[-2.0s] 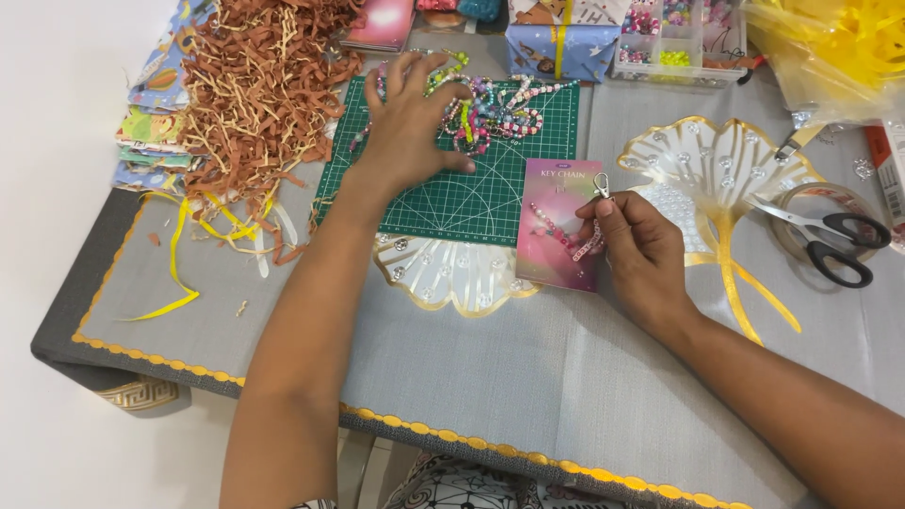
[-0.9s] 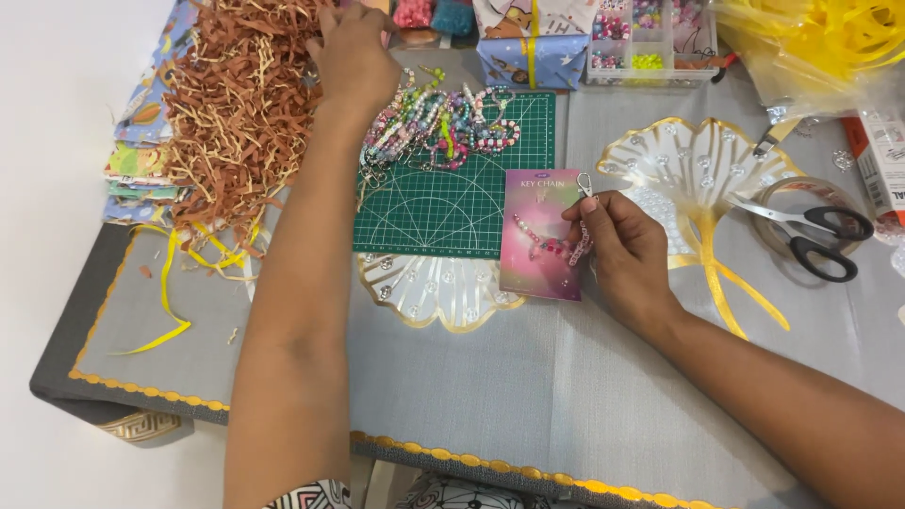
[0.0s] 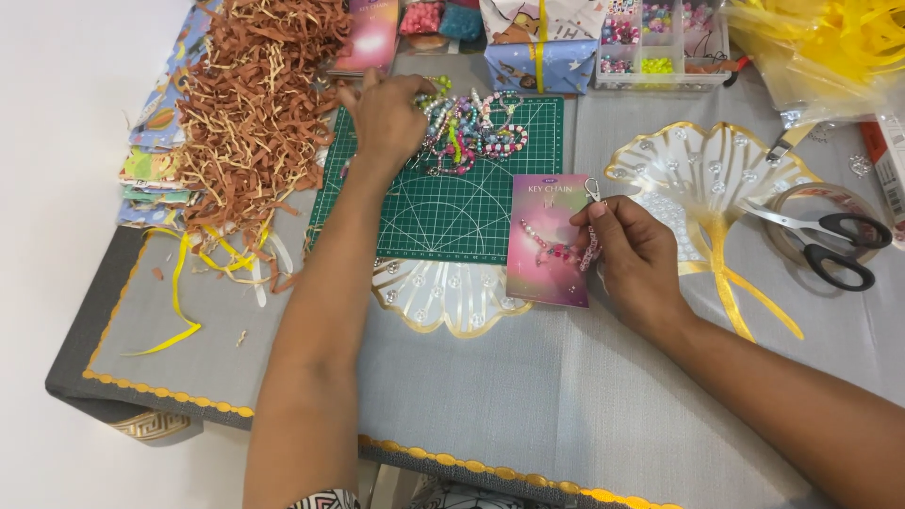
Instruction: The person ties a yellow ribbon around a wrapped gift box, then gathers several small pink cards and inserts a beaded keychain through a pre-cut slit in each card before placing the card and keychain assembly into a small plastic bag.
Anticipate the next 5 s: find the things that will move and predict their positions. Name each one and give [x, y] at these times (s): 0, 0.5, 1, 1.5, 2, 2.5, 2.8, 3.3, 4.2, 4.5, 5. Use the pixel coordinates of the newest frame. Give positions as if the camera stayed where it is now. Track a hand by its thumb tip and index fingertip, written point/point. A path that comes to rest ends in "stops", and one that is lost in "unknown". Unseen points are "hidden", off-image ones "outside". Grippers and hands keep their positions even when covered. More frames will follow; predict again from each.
pink beaded keychain: [574, 250] [577, 250] [573, 248] [555, 243] [549, 249] [549, 248] stops
pile of colorful beaded keychains: [450, 130] [450, 130] [437, 136] [426, 131] stops
left hand: [405, 111]/[435, 87] [436, 71]/[436, 64] [469, 112]/[469, 94] [555, 205]/[561, 212] [540, 202]/[556, 205] [550, 219]/[549, 225] [541, 208]/[545, 213] stops
right hand: [594, 206]/[575, 226] [597, 205]/[576, 225] [590, 209]/[569, 219] [560, 231]/[549, 244] [554, 231]/[546, 233] [556, 241]/[563, 239] [546, 255]/[564, 208] [544, 247]/[555, 211] [547, 245]/[563, 213] [548, 245]/[560, 208] [551, 241]/[558, 202]

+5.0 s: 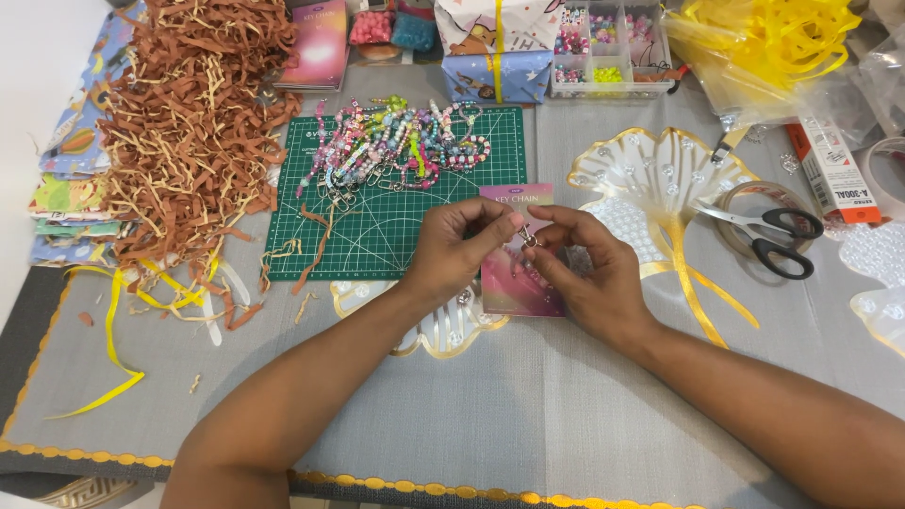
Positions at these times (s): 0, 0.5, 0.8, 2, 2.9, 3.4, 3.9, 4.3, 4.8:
pink beaded keychain: [529, 253] [524, 253] [525, 256] [556, 262] [538, 274] stops
left hand: [520, 219]/[519, 225] [520, 221]/[520, 229] [522, 220]/[522, 229] [501, 220]/[505, 187] [494, 216]/[498, 202] [513, 231]/[516, 222] [506, 236]/[504, 239] [508, 230]/[501, 240] [507, 219]/[501, 236]
right hand: [528, 252]/[533, 213] [522, 260]/[523, 228] [523, 264]/[529, 235] [544, 246]/[560, 212] [537, 247]/[552, 214] [519, 259]/[531, 232] stops

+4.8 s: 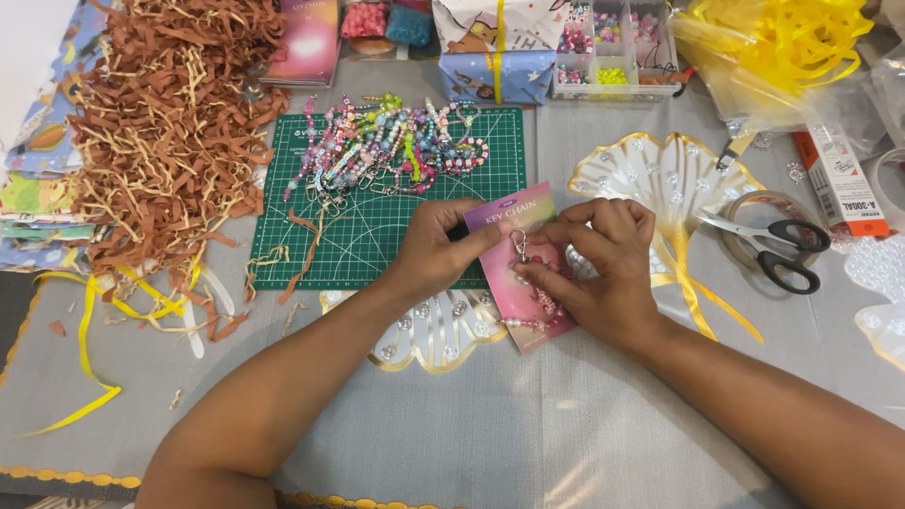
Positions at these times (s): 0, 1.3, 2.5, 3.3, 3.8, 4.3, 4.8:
pink keychain backing card: [525, 266] [528, 266] [515, 247] [504, 223] [497, 240] stops
pink beaded keychain: [540, 293] [543, 291] [525, 276] [516, 263] [504, 263] stops
left hand: [507, 229]/[501, 247] [507, 238]/[502, 255] [501, 205]/[502, 223] [510, 216]/[495, 211] [484, 217]/[477, 186] [477, 236]/[481, 215] [486, 244]/[489, 242]
right hand: [517, 266]/[532, 239] [524, 259]/[541, 247] [546, 239]/[566, 191] [546, 236]/[556, 224] [508, 362]/[509, 308] [503, 325]/[509, 322] [502, 339]/[511, 329]

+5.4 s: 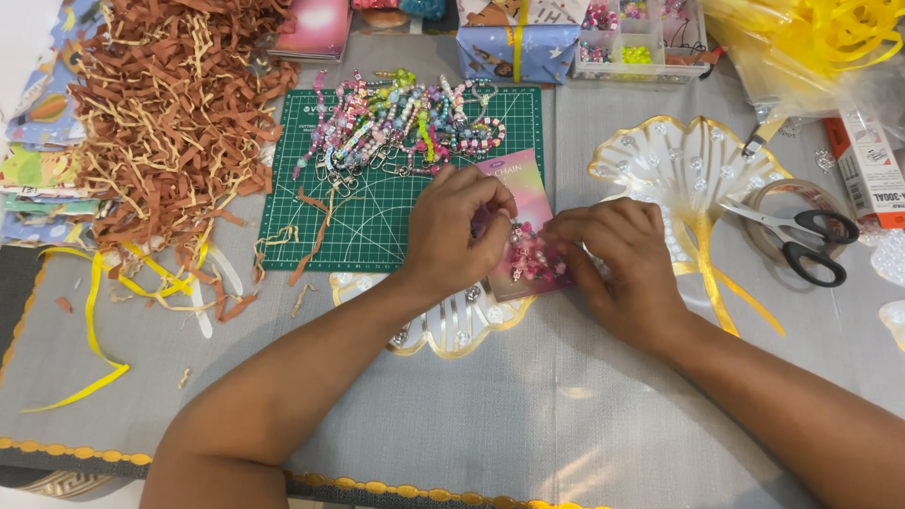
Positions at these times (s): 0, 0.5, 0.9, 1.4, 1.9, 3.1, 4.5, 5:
small clear plastic bag: hidden hidden hidden hidden hidden hidden [526, 244] [513, 224]
bunch of clear plastic bags: hidden hidden outside outside outside [518, 175] [884, 35] [616, 192]
left hand: [500, 216]/[511, 219] [507, 232]/[504, 210] [515, 213]/[511, 185] [522, 222]/[514, 196] [521, 224]/[511, 198] [502, 196]/[507, 178] [534, 227]/[545, 167] [522, 197]/[510, 142]
right hand: [559, 239]/[550, 238] [564, 241]/[548, 247] [571, 237]/[550, 231] outside [899, 104]/[898, 111] [562, 282]/[555, 277] [887, 56]/[885, 75] [617, 190]/[628, 197]

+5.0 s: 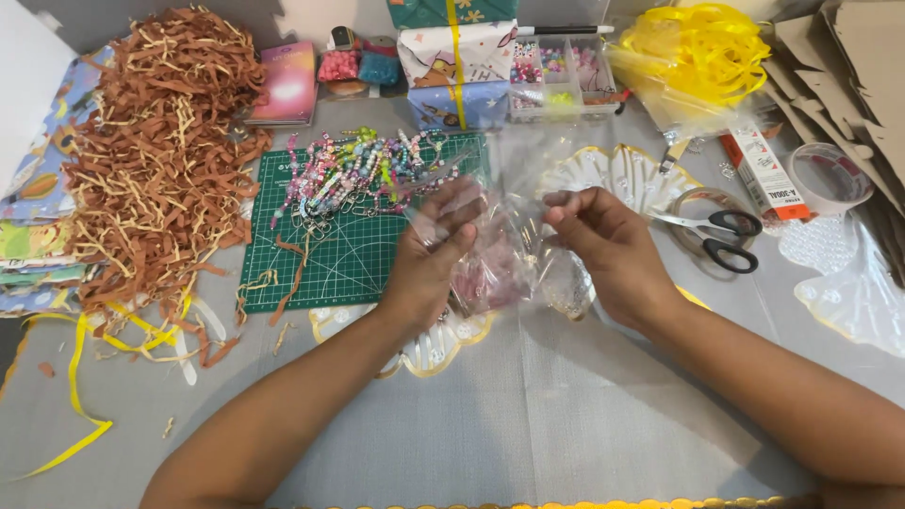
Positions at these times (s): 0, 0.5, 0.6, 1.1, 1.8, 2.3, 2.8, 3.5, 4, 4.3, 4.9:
pink keychain backing card: [478, 254] [478, 254] [478, 254] [478, 254] [478, 254] [478, 254] [478, 254] [478, 254] [528, 215] [539, 187] [549, 194]
pink beaded keychain: [488, 280] [488, 280] [488, 280] [488, 280] [488, 280] [488, 280] [488, 280] [488, 280] [516, 231] [524, 204] [527, 209]
small clear plastic bag: [471, 250] [476, 255] [474, 254] [485, 266] [478, 260] [479, 294] [388, 223] [435, 237] [443, 235] [443, 238] [449, 242]
bunch of clear plastic bags: [552, 212] [665, 108] [745, 46] [812, 23] [793, 64] stops
left hand: [475, 226]/[460, 180] [478, 238]/[478, 186] [481, 241]/[482, 190] [483, 249]/[485, 209] [485, 251]/[488, 212] [459, 229]/[461, 222] [371, 172]/[374, 168] [411, 198]/[413, 194] [437, 213]/[436, 187] [438, 221]/[433, 184] [440, 225]/[443, 195]
right hand: [553, 211]/[564, 216] [696, 107]/[692, 96] [786, 59]/[772, 53] [836, 17]/[869, 1] [606, 165]/[594, 152] [515, 280]/[521, 258] [499, 284]/[499, 250] [477, 200]/[479, 190] [575, 186]/[572, 186] [591, 166]/[585, 160] [575, 187]/[583, 184]

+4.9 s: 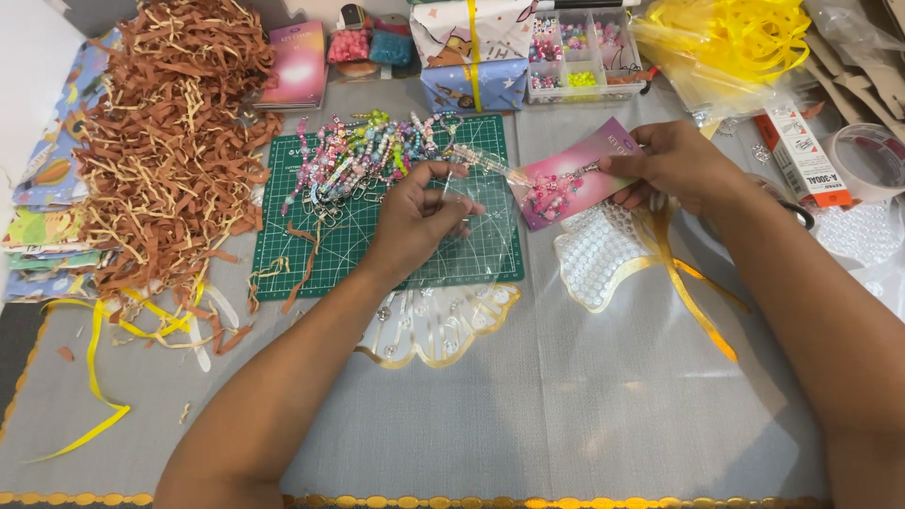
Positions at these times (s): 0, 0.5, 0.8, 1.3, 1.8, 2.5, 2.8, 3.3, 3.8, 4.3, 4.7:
pink keychain backing card: [577, 174] [602, 121] [592, 118] [563, 146] [557, 149] [549, 174] [548, 179] [549, 179] [555, 177] [558, 177] [554, 184]
pink beaded keychain: [554, 189] [575, 127] [564, 127] [536, 160] [530, 164] [529, 199] [530, 206] [529, 207] [532, 207] [535, 207] [531, 215]
small clear plastic bag: [474, 223] [483, 227] [484, 229] [480, 238] [480, 242] [470, 269] [468, 276] stops
left hand: [465, 206]/[467, 175] [474, 211]/[470, 176] [479, 216]/[472, 176] [470, 220]/[475, 174] [471, 220]/[479, 178] [468, 219]/[484, 204] [469, 217]/[484, 199] [468, 218]/[484, 196] [475, 221]/[483, 197] [480, 218]/[485, 194] [474, 221]/[483, 183]
right hand: [605, 167]/[613, 164] [633, 126]/[637, 121] [626, 119]/[625, 110] [597, 140]/[604, 137] [591, 141]/[598, 138] [574, 154]/[580, 151] [572, 157]/[577, 150] [573, 160]/[579, 124] [581, 159]/[591, 119] [580, 160]/[595, 113] [577, 168]/[586, 121]

